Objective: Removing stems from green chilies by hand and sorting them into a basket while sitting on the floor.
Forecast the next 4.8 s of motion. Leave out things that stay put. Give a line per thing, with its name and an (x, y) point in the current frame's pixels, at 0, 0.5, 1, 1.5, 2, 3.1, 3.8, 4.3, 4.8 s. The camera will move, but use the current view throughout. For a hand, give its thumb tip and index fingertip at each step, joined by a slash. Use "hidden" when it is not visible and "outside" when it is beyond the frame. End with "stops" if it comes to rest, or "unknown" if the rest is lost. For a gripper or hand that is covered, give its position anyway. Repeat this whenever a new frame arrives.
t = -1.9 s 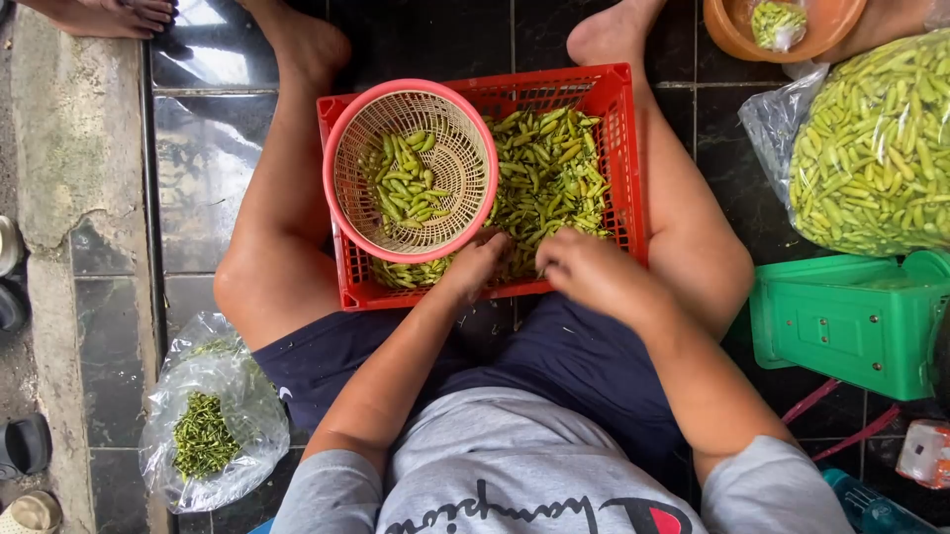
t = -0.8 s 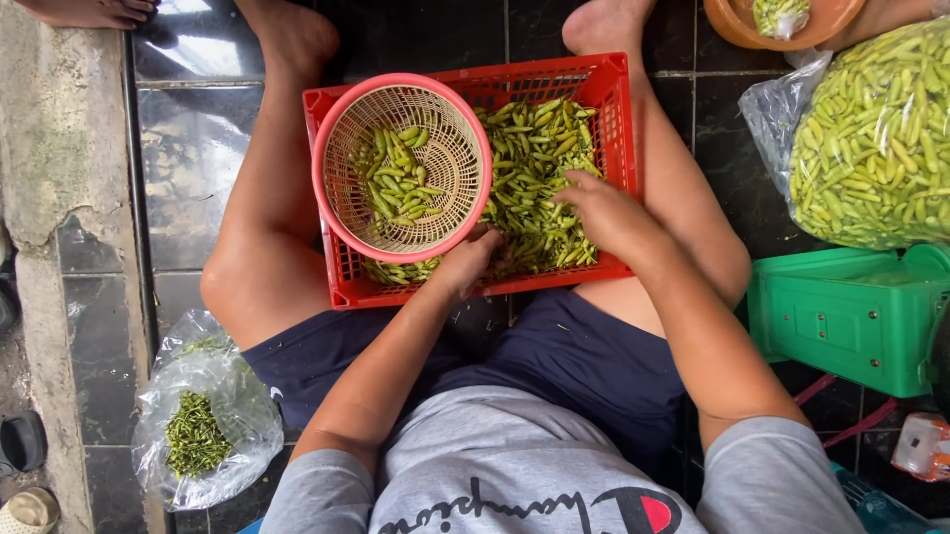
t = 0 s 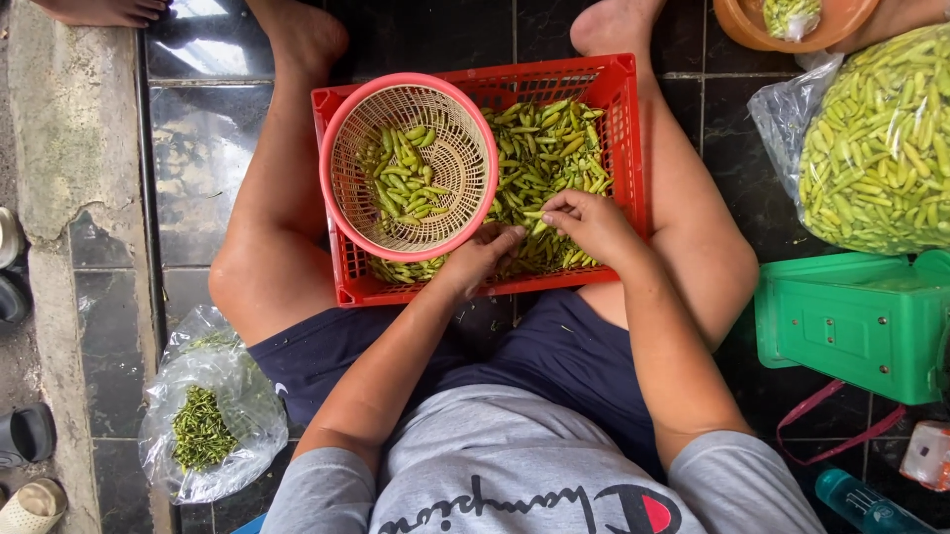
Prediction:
green chili: (540, 215) (532, 225) (531, 233) (534, 237) (539, 228) hidden hidden hidden hidden
right hand: (548, 220)/(546, 213) (522, 247)/(520, 209) (530, 218)/(532, 231) (543, 206)/(532, 216) (538, 227)/(538, 218) (549, 224)/(545, 214) (534, 217)/(527, 218) (531, 233)/(551, 251) (544, 217)/(544, 218)

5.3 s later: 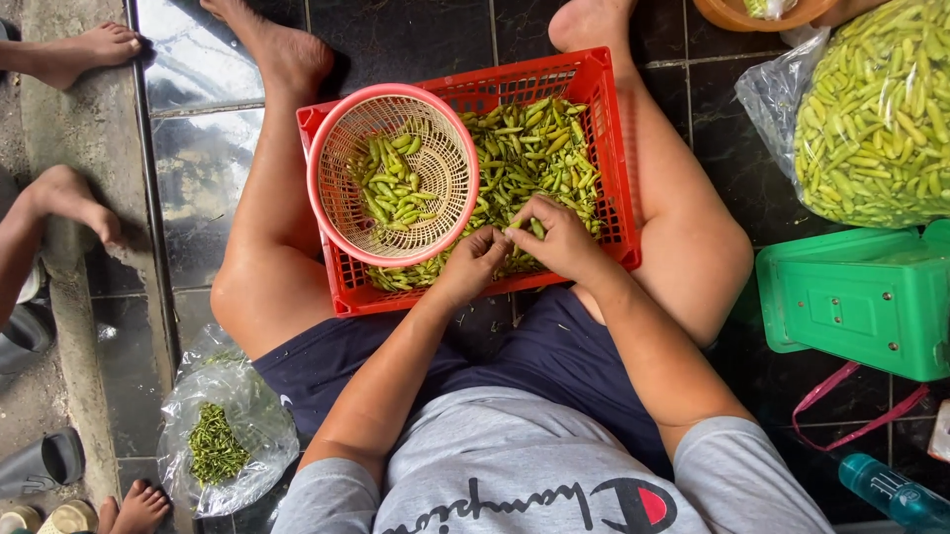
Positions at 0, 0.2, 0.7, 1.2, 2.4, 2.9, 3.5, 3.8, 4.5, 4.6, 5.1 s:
handful of green chilies: hidden (553, 198) hidden hidden (553, 212) (540, 211) (525, 210) (534, 217) (539, 210) (533, 189) (380, 184)
left hand: (507, 238)/(509, 253) (496, 236)/(501, 249) (491, 233)/(500, 249) (505, 228)/(498, 235) (500, 251)/(498, 259) (486, 255)/(495, 267) (505, 233)/(516, 247) (510, 240)/(513, 252) (511, 244)/(515, 248) (513, 243)/(515, 246) (506, 251)/(514, 253)
right hand: (511, 230)/(513, 223) (552, 184)/(556, 181) (514, 221)/(522, 210) (524, 237)/(528, 227) (544, 185)/(543, 197) (484, 208)/(489, 190) (516, 215)/(516, 215) (514, 213)/(513, 213) (530, 184)/(524, 192) (523, 161)/(516, 165) (502, 146)/(496, 128)

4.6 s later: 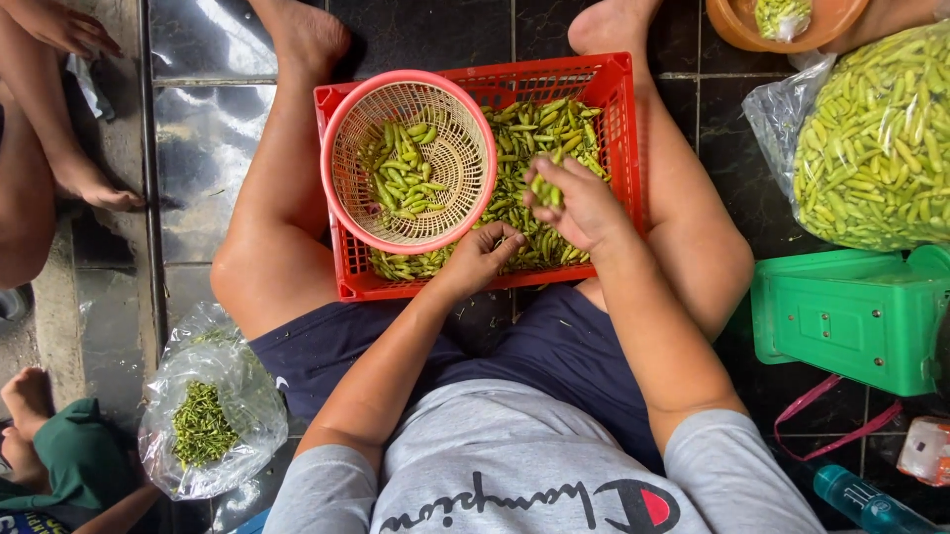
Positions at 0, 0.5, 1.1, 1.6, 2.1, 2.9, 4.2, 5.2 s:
handful of green chilies: (546, 188) (395, 171) hidden hidden hidden hidden hidden hidden
green chili: hidden hidden (531, 214) (519, 221) (523, 227) (522, 232) hidden hidden
left hand: (521, 241)/(523, 244) (513, 249)/(521, 251) (506, 243)/(512, 253) (510, 234)/(517, 248) (516, 240)/(519, 241) (517, 239)/(518, 244) (507, 233)/(506, 256) (517, 246)/(519, 258)
right hand: (541, 159)/(532, 163) (523, 142)/(516, 124) (528, 223)/(531, 213) (515, 238)/(513, 208) (525, 214)/(524, 211) (526, 227)/(520, 224) (518, 219)/(522, 210) (541, 193)/(535, 200)

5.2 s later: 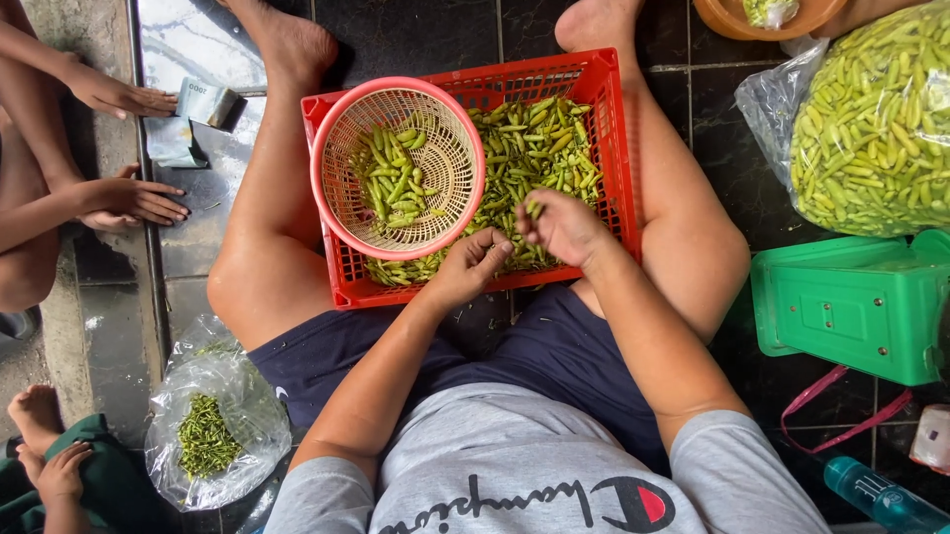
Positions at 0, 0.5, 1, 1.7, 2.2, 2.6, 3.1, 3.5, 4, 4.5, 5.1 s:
green chili: hidden hidden hidden hidden hidden hidden (528, 203) (517, 219) (507, 224) hidden hidden
left hand: (509, 246)/(511, 258) (497, 248)/(505, 253) (504, 243)/(503, 243) (507, 236)/(504, 241) (507, 253)/(506, 261) (503, 241)/(503, 260) (499, 230)/(498, 232) (512, 236)/(512, 240) (507, 234)/(509, 244) (503, 240)/(504, 259) (512, 229)/(509, 244)
right hand: (531, 193)/(525, 200) (525, 231)/(518, 215) (520, 228)/(521, 224) (520, 240)/(513, 237) (525, 210)/(522, 191) (508, 218)/(511, 210) (519, 206)/(520, 205) (517, 204)/(517, 202) (499, 219)/(509, 217) (522, 192)/(522, 187) (526, 230)/(525, 220)

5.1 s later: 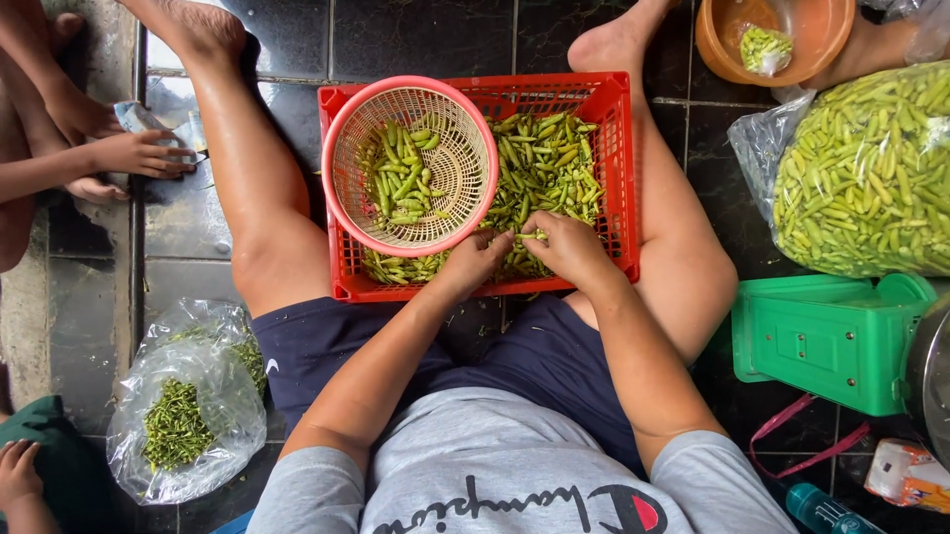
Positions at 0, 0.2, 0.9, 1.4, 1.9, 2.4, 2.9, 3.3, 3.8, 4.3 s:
handful of green chilies: hidden hidden hidden hidden hidden hidden (530, 211) (529, 221) (537, 247) (557, 223)
left hand: (515, 237)/(509, 252) (509, 245)/(514, 251) (507, 245)/(511, 260) (505, 242)/(512, 253) (509, 248)/(514, 258) (504, 248)/(507, 256) (507, 249)/(511, 255) (516, 242)/(519, 255) (522, 253)/(528, 256) (514, 246)/(509, 263)
right hand: (529, 240)/(528, 230) (533, 238)/(532, 230) (541, 190)/(532, 193) (535, 214)/(528, 215) (511, 221)/(513, 229) (518, 222)/(525, 217) (512, 217)/(522, 207) (524, 220)/(526, 218) (520, 225)/(523, 233) (551, 227)/(553, 226)

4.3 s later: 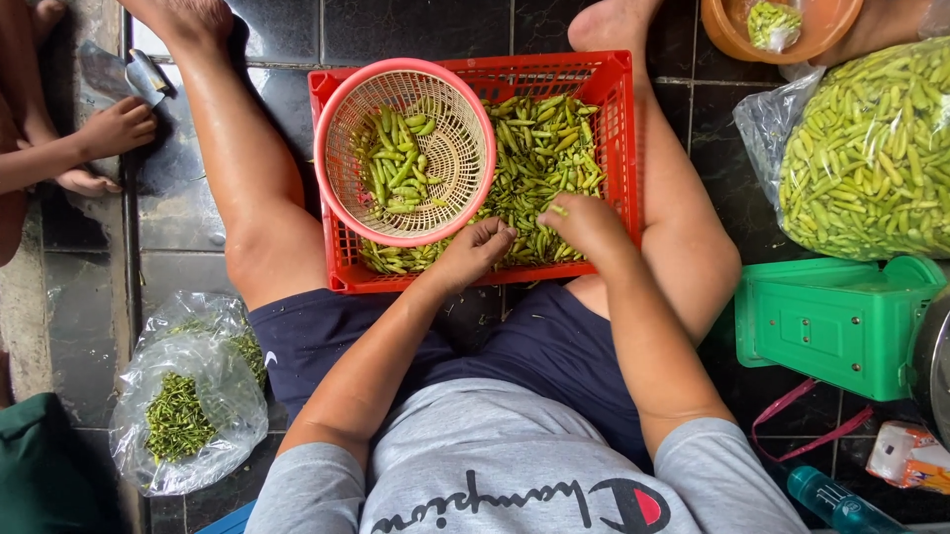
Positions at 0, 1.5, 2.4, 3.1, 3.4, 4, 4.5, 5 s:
handful of green chilies: (555, 209) hidden (535, 219) (531, 214) (537, 223) (536, 220) (535, 217) (527, 220)
left hand: (511, 235)/(506, 251) (507, 227)/(506, 243) (507, 220)/(512, 231) (507, 230)/(514, 239) (505, 228)/(514, 233) (500, 222)/(503, 238) (516, 237)/(506, 240) (498, 219)/(494, 227)
right hand: (549, 213)/(551, 212) (537, 216)/(543, 209) (516, 231)/(519, 223) (512, 216)/(510, 214) (529, 188)/(524, 192) (507, 229)/(506, 222) (516, 221)/(513, 223) (520, 225)/(516, 223)

